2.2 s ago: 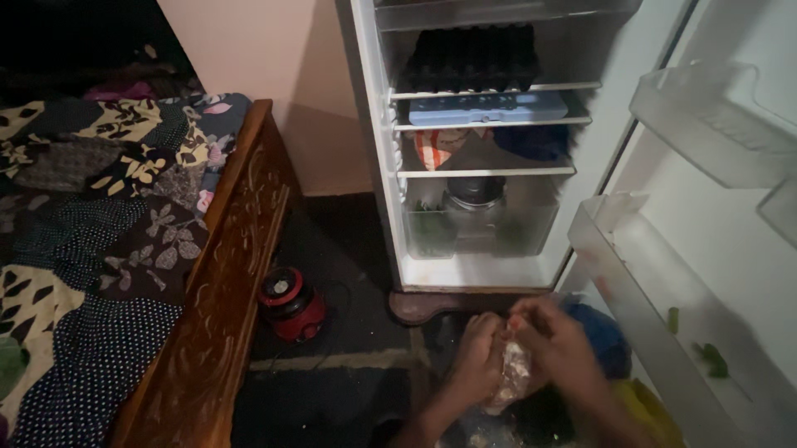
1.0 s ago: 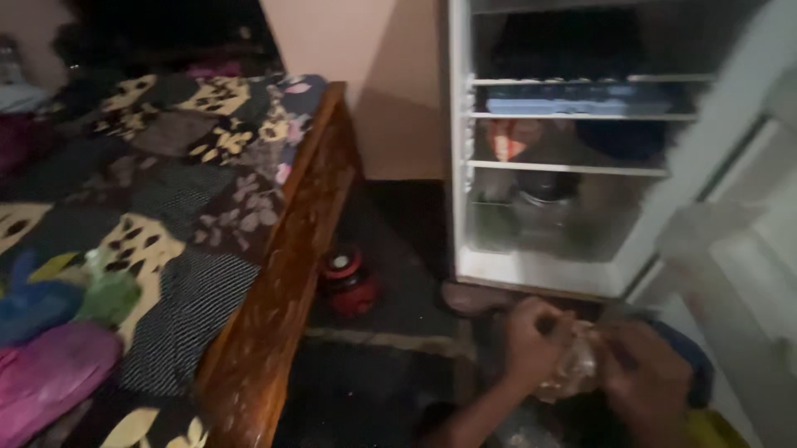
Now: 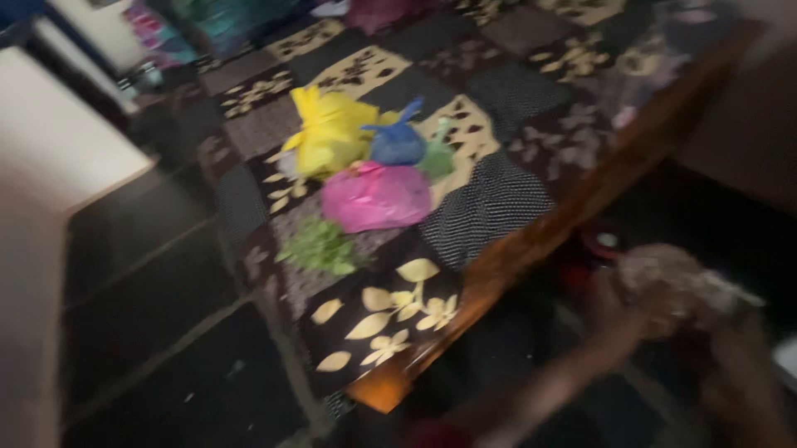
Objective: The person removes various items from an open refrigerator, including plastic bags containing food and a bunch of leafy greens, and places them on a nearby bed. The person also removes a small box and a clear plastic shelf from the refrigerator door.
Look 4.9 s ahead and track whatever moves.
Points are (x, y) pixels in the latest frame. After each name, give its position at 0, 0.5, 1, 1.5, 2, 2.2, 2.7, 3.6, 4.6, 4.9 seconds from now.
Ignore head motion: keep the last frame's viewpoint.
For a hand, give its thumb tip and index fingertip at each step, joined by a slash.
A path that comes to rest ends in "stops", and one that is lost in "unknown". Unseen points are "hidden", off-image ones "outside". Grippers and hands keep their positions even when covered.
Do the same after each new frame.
small clear bag of brown food: (666, 276) (387, 133) (367, 140) stops
left hand: (669, 280)/(661, 284) (375, 145)/(366, 143) (428, 186)/(399, 158) (640, 232)/(625, 189) outside outside outside outside outside outside
right hand: (702, 309)/(713, 303) (380, 161)/(407, 119) (446, 205)/(454, 179) (705, 254)/(715, 212) outside outside outside outside outside outside

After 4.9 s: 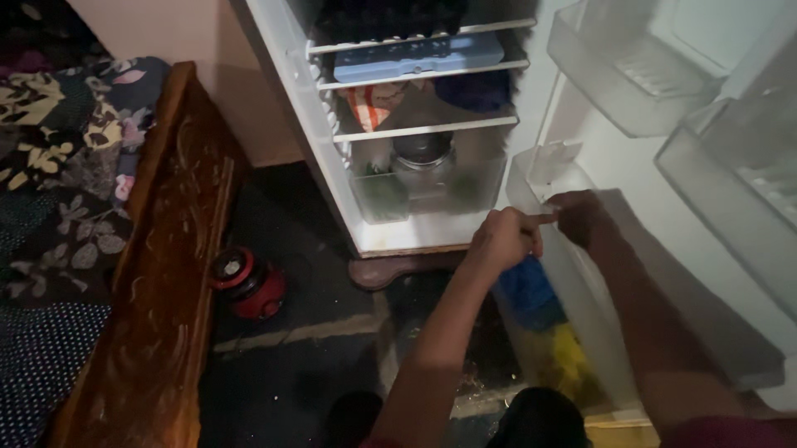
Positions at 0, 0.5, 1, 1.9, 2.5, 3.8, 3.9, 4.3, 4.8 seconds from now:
colorful sachet strip: hidden (521, 171) (463, 210) (302, 318) (207, 348) outside outside (12, 415) (12, 415)
small green chili piece: hidden hidden (506, 202) (346, 308) hidden hidden hidden hidden hidden
left hand: (528, 242)/(546, 241) (513, 194)/(505, 192) (452, 213)/(454, 216) (285, 336)/(287, 347) (175, 377)/(201, 380) (178, 414)/(188, 398) (177, 414)/(186, 397) (168, 412)/(182, 395) (202, 362)/(224, 313)
right hand: (559, 215)/(551, 206) (530, 173)/(529, 162) (481, 208)/(487, 205) (321, 314)/(325, 320) (230, 339)/(250, 349) outside outside (157, 371)/(156, 371) (261, 323)/(247, 307)

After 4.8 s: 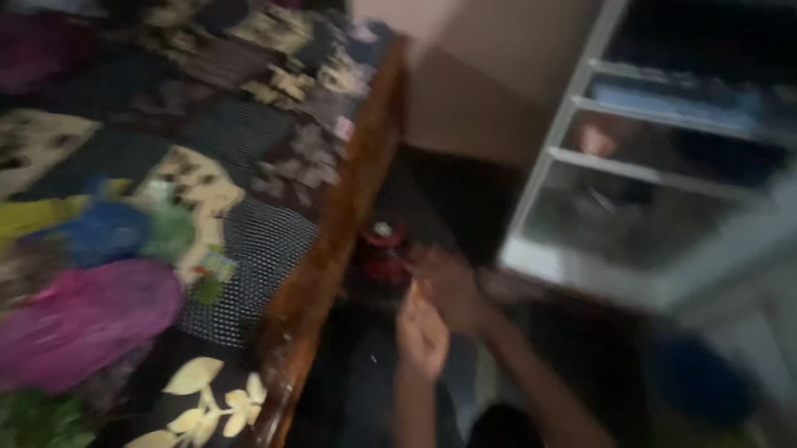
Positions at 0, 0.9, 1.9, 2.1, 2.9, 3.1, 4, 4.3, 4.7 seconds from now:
large blue plastic bag of food: (697, 377) (697, 377) (691, 334) (693, 336) (677, 327) (676, 329) (703, 337) (691, 335) (593, 323)
left hand: (405, 302)/(424, 265) (570, 362)/(566, 337) (610, 381)/(606, 371) (607, 379)/(599, 378) (596, 386)/(589, 379) (600, 384)/(595, 377) (595, 383)/(589, 363) (622, 361)/(612, 365) (587, 335)/(577, 327)
right hand: (427, 286)/(416, 266) (682, 361)/(696, 361) (696, 336)/(722, 333) (716, 348)/(733, 345) (693, 334)/(703, 336) (697, 338)/(708, 339) (726, 364)/(741, 364) (707, 361)/(723, 357) (614, 343)/(622, 328)

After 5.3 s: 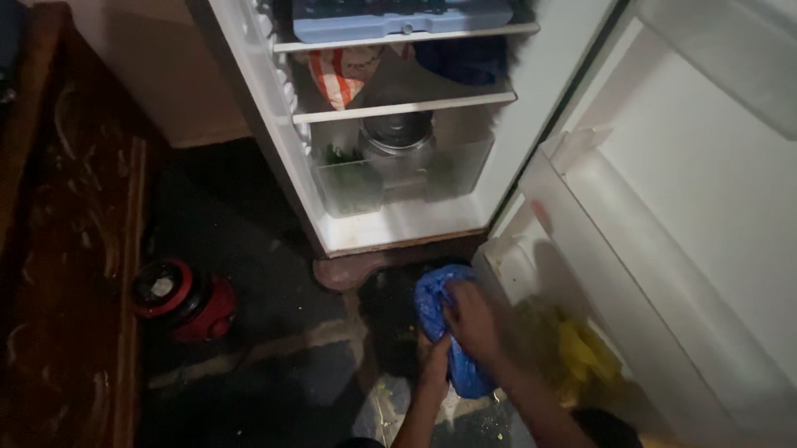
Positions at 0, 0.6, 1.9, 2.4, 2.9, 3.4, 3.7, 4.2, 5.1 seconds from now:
large blue plastic bag of food: (453, 326) (459, 312) (468, 319) (471, 321) (466, 319) (462, 309) (461, 319) (465, 320) (438, 324)
left hand: (451, 331)/(435, 309) (443, 317)/(434, 303) (446, 314)/(424, 304) (451, 312)/(419, 307) (441, 313)/(431, 300) (441, 311)/(445, 306) (454, 311)/(440, 297) (457, 319)/(441, 298) (428, 314)/(424, 302)
right hand: (444, 303)/(449, 280) (457, 314)/(450, 285) (461, 317)/(466, 306) (485, 304)/(484, 297) (531, 295)/(527, 282) (454, 334)/(456, 325) (475, 324)/(472, 318) (474, 329)/(469, 310) (471, 334)/(457, 319)

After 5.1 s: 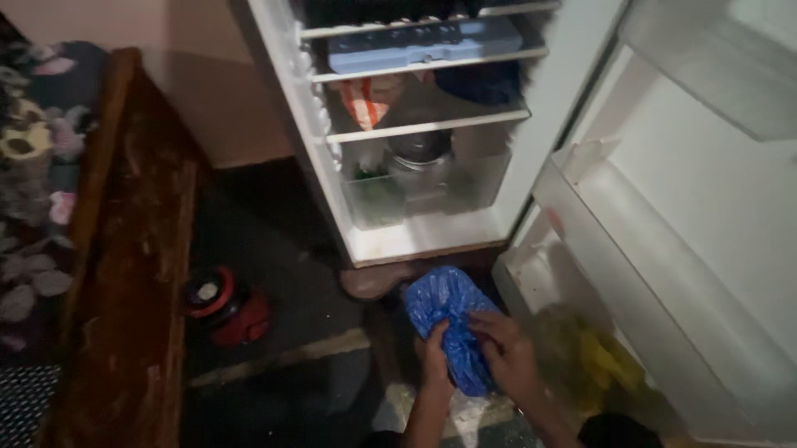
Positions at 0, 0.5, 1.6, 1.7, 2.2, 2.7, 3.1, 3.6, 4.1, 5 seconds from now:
large blue plastic bag of food: (456, 326) (363, 314) outside stops
yellow and clear plastic bag of food: (592, 358) (592, 358) (592, 358) (592, 358) (592, 358) (599, 346) (592, 333) (576, 293) (496, 325) (489, 333)
left hand: (446, 320)/(443, 308) (351, 301)/(348, 290) outside outside (421, 341)/(413, 317) (490, 377)/(483, 365) (483, 371)/(475, 358) (507, 352)/(499, 346) (469, 333)/(467, 326) (464, 324)/(454, 319)
right hand: (487, 340)/(474, 325) (390, 330)/(399, 309) (387, 374)/(382, 357) (436, 364)/(432, 349) (596, 339)/(599, 327) (596, 333)/(599, 323) (596, 328)/(601, 322) (592, 312)/(602, 302) (500, 377)/(501, 359) (523, 359)/(519, 346)

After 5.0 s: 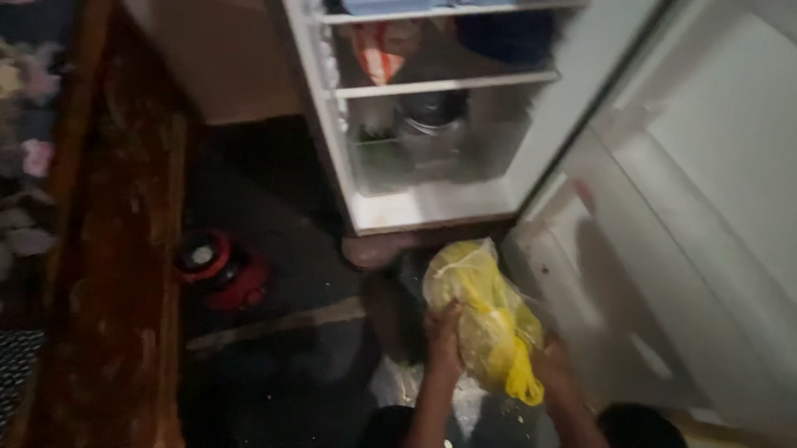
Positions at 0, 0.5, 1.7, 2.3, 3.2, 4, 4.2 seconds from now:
yellow and clear plastic bag of food: (486, 317) (448, 311) outside outside hidden hidden hidden
left hand: (458, 304)/(449, 298) (442, 295)/(426, 291) outside outside (192, 343)/(195, 331) outside/(739, 372) (785, 422)/(750, 393)
right hand: (518, 342)/(514, 328) (472, 312)/(467, 301) outside outside (475, 313)/(469, 287) (714, 411)/(693, 392) (750, 408)/(699, 375)

